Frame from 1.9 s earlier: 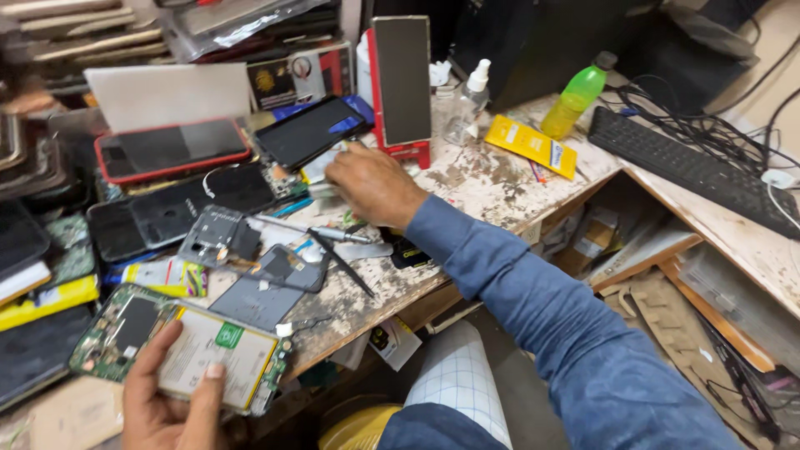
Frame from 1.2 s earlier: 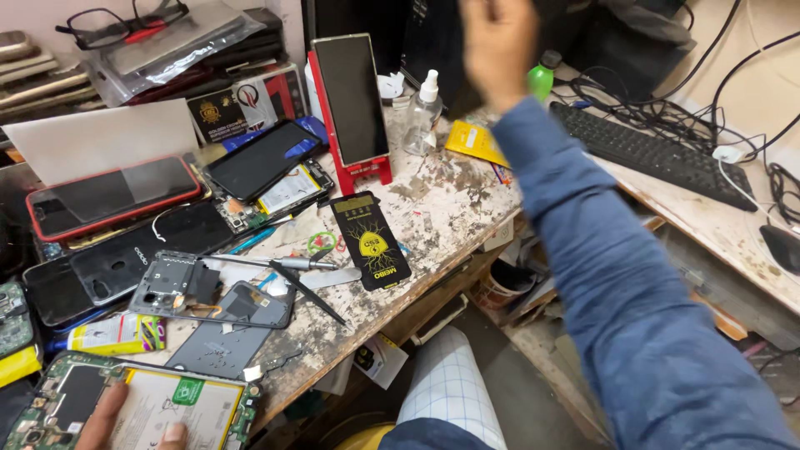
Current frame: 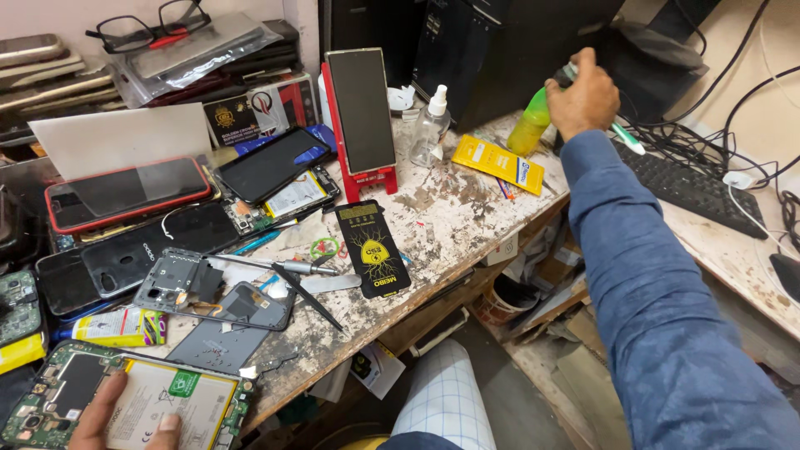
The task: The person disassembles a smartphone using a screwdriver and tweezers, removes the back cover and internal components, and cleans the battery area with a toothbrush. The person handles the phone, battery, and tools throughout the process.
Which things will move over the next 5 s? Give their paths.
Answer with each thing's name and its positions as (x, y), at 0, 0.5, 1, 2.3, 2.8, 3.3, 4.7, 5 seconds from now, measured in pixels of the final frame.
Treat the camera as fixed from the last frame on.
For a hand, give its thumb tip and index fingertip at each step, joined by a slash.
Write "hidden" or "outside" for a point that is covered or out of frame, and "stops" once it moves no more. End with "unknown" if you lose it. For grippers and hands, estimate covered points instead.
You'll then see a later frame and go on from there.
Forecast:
opened smartphone with exposed battery: (135, 402) (128, 414) (86, 423) outside outside outside outside outside
green and yellow plastic bottle: (535, 119) (551, 100) (393, 189) (346, 241) stops
white and green toothbrush: (616, 129) (594, 142) (450, 133) outside outside outside outside outside
left hand: (169, 412)/(126, 377) (159, 427)/(104, 388) (128, 436)/(59, 389) outside/(40, 439) outside/(36, 440) outside/(48, 440) outside/(53, 436) outside/(46, 438)
right hand: (555, 79)/(583, 62) (605, 78)/(623, 69) (424, 147)/(441, 111) outside outside (258, 447)/(228, 447) outside outside

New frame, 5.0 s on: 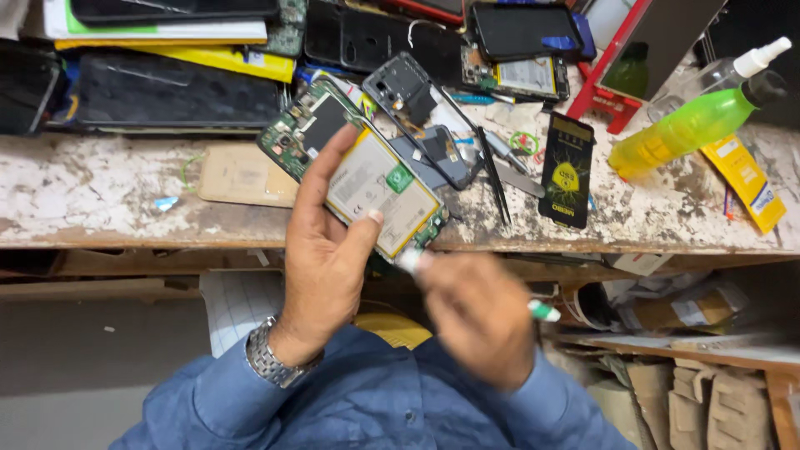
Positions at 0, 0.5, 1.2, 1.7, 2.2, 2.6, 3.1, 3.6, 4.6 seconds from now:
opened smartphone with exposed battery: (354, 169) (349, 160) (355, 161) (348, 164) (323, 151) (324, 160) (306, 164) (320, 194) (390, 249)
white and green toothbrush: (479, 286) (480, 289) (473, 287) (487, 283) (563, 271) (595, 228) (627, 187) stops
small black flex cable part: (454, 217) (454, 217) (454, 217) (454, 217) (454, 217) (454, 217) (454, 217) (438, 214) (433, 248)
left hand: (376, 214)/(346, 128) (373, 211)/(338, 122) (381, 206)/(348, 119) (376, 210)/(343, 125) (353, 197)/(309, 109) (342, 199)/(309, 110) (322, 200)/(286, 114) (323, 219)/(270, 116) (408, 257)/(411, 249)
right hand: (431, 278)/(429, 259) (426, 294)/(422, 272) (413, 284)/(406, 262) (430, 283)/(424, 259) (517, 252)/(515, 238) (613, 181)/(611, 168) (602, 195)/(600, 177) (449, 226)/(455, 206) (447, 264)/(446, 257)

